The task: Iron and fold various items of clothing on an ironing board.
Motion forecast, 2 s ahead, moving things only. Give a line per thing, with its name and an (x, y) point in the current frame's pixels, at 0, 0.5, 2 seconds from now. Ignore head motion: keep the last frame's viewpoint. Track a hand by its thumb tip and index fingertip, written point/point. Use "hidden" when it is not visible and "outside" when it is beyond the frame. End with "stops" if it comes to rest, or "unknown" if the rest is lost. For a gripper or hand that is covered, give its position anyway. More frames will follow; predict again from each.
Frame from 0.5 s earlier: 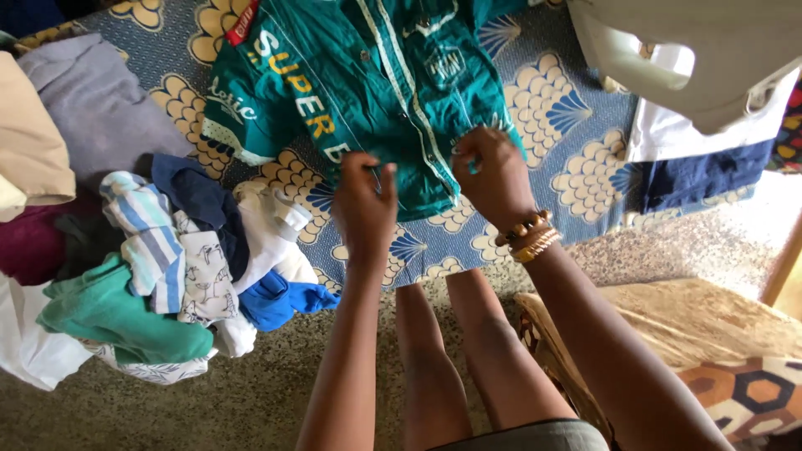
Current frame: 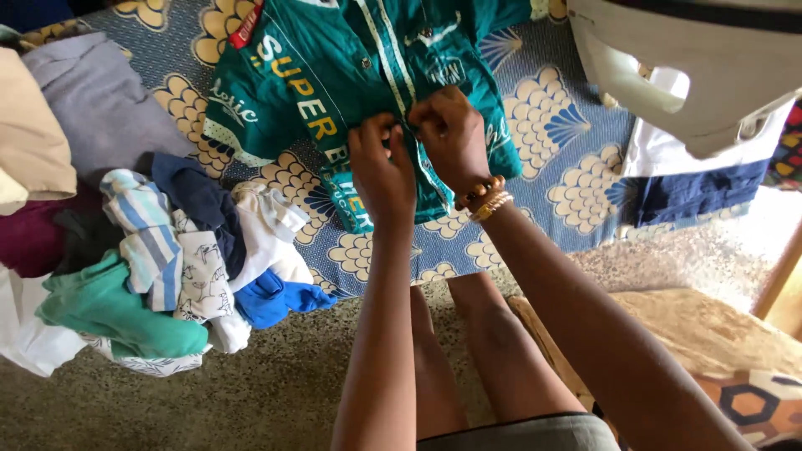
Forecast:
left hand: (394, 129)/(389, 121) (396, 116)/(393, 119) (402, 112)/(402, 113)
right hand: (426, 119)/(417, 115) (408, 112)/(415, 107) (406, 103)/(413, 94)

